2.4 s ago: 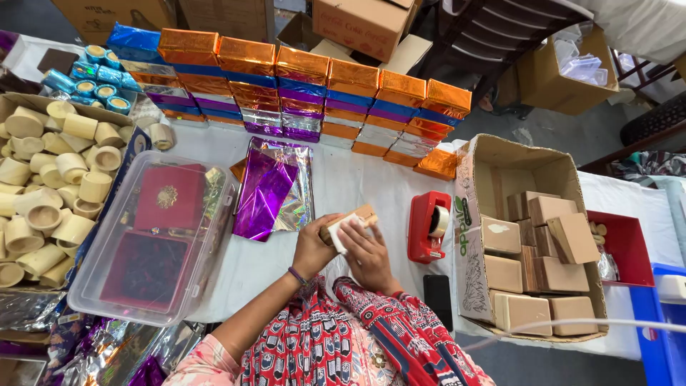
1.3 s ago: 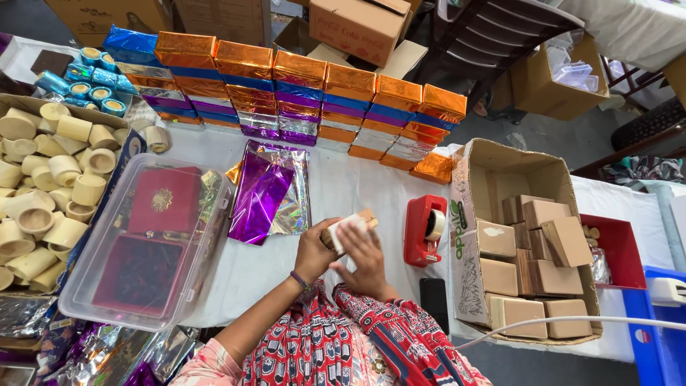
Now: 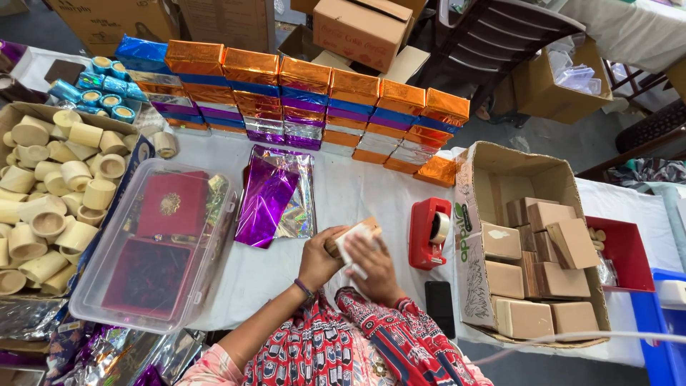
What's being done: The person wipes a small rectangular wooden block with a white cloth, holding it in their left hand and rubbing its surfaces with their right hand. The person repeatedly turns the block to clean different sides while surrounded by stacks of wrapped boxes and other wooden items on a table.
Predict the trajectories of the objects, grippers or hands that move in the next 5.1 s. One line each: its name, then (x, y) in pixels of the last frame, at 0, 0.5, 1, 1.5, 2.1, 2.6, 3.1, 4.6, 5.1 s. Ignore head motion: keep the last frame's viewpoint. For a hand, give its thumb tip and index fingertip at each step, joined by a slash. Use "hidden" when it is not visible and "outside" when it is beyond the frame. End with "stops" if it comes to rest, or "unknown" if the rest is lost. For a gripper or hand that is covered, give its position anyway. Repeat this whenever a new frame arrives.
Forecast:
small rectangular wooden block: (354, 237) (350, 236) (354, 242) (353, 240) (360, 237) (359, 236) (359, 230) (367, 228) (366, 224)
white cloth: (354, 246) (374, 227) (373, 227) (379, 226) (374, 225) (381, 223) (383, 219) (409, 215) (364, 234)
left hand: (351, 254)/(346, 228) (352, 252)/(346, 226) (359, 257)/(351, 232) (361, 253)/(357, 227) (367, 253)/(361, 227) (365, 251)/(360, 223) (366, 245)/(359, 219) (367, 256)/(345, 219) (357, 243)/(347, 228)
right hand: (345, 268)/(347, 241) (359, 252)/(367, 225) (358, 248)/(366, 223) (336, 267)/(350, 232) (372, 237)/(376, 210) (368, 249)/(380, 214) (366, 264)/(379, 224) (407, 220)/(397, 218) (364, 246)/(363, 225)

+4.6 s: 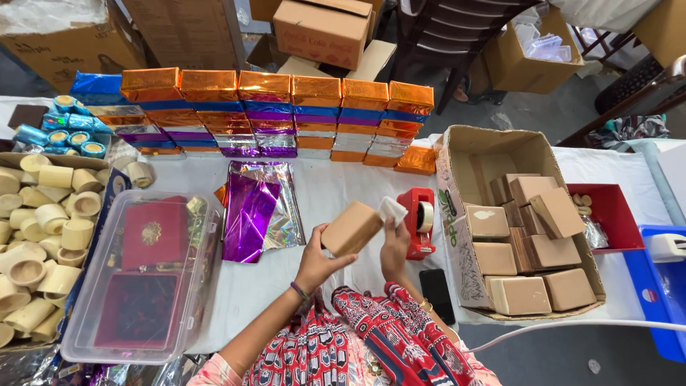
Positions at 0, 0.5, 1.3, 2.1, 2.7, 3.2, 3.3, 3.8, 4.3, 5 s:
small rectangular wooden block: (352, 229) (350, 225) (353, 240) (343, 232) (341, 232) (339, 232) (335, 237) (343, 235) (341, 232) (338, 238)
white cloth: (392, 211) (347, 237) (370, 225) (363, 219) (341, 231) (358, 216) (343, 227) (326, 243) (325, 239) (350, 224)
left hand: (355, 258)/(329, 224) (343, 246)/(333, 232) (356, 258)/(347, 231) (349, 244)/(335, 224) (351, 243)/(338, 224) (347, 243)/(333, 224) (348, 245)/(334, 228) (338, 247)/(332, 231) (339, 247)/(331, 228) (349, 248)/(335, 229)
right hand: (390, 217)/(381, 215) (349, 249)/(345, 228) (369, 237)/(368, 217) (366, 227)/(362, 213) (346, 240)/(340, 223) (363, 221)/(355, 210) (348, 234)/(342, 220) (331, 248)/(324, 231) (329, 250)/(323, 229) (348, 244)/(349, 215)

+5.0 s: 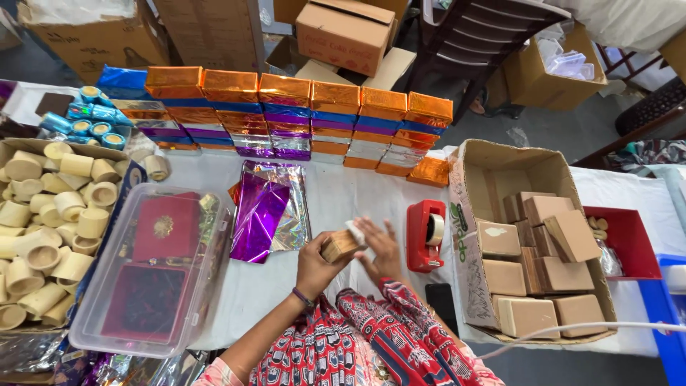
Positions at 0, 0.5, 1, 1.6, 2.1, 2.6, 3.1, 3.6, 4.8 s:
white cloth: (356, 232) (345, 238) (339, 245) (358, 230) (354, 238) (378, 220) (361, 233) (346, 242) (345, 254)
right hand: (353, 252)/(356, 222) (342, 262)/(343, 227) (343, 253)/(337, 235) (362, 235)/(355, 221) (342, 265)/(352, 229) (365, 240)/(367, 225) (360, 252)/(357, 228) (340, 277)/(341, 234) (341, 272)/(340, 243)

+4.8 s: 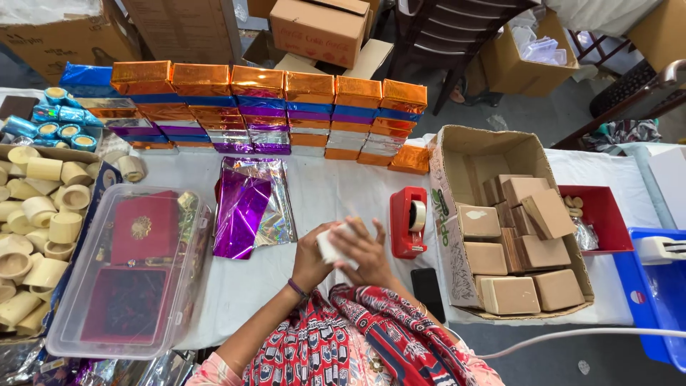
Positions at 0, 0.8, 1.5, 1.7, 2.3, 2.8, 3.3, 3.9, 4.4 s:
white cloth: (336, 244) (348, 232) (338, 246) (337, 245) (323, 261) (358, 236) (341, 237) (334, 237) (349, 240)
left hand: (348, 250)/(339, 223) (343, 250)/(333, 227) (337, 258)/(327, 231) (337, 257)/(328, 232) (333, 256)/(330, 233) (340, 254)/(331, 229) (329, 251)/(324, 231) stops
right hand: (332, 263)/(331, 234) (333, 260)/(341, 226) (337, 259)/(333, 236) (334, 255)/(333, 234) (313, 283)/(315, 251) (343, 254)/(348, 230) (329, 250)/(335, 225) (345, 250)/(336, 233) (342, 253)/(345, 233)

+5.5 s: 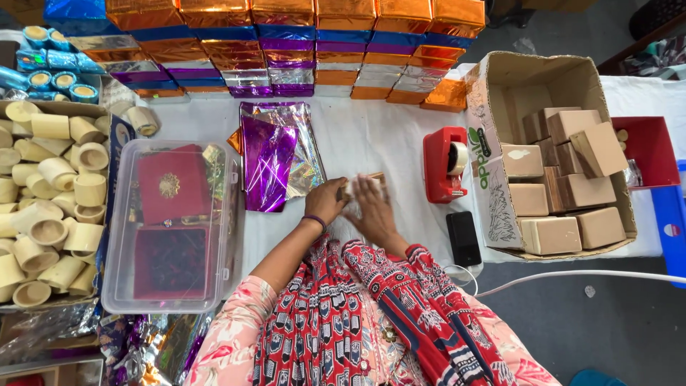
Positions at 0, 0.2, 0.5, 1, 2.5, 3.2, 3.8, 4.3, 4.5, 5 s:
white cloth: (361, 190) (367, 184) (356, 193) (376, 190) (374, 185) (349, 193) (354, 195) (367, 187) (359, 184) (348, 192)
right hand: (342, 212)/(356, 177) (351, 208)/(364, 176) (338, 220)/(349, 186) (371, 208)/(365, 181) (379, 203)/(372, 177) (356, 210)/(347, 184) (362, 213)/(351, 189) (368, 204)/(361, 178) (361, 201)/(354, 176) (354, 211)/(346, 185)

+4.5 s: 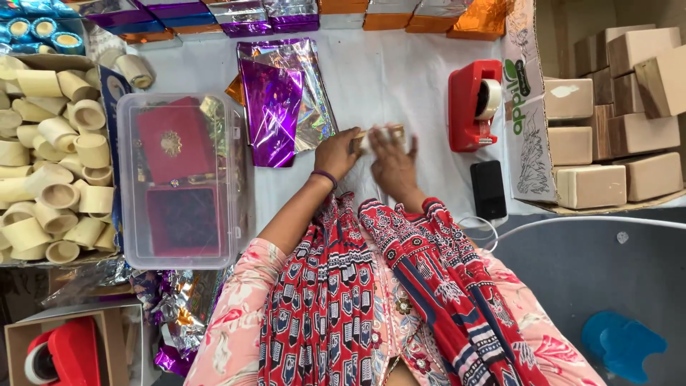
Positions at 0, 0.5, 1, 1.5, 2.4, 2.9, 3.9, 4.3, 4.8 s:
white cloth: (377, 139) (365, 148) (368, 149) (389, 142) (392, 140) (393, 139) (379, 144) (391, 141) (382, 148)
right hand: (380, 159)/(371, 131) (371, 170)/(363, 141) (377, 168)/(364, 143) (390, 160)/(387, 132) (398, 159)/(392, 128) (396, 159)/(391, 128) (383, 160)/(373, 137) (392, 155)/(384, 133) (382, 159)/(378, 139)

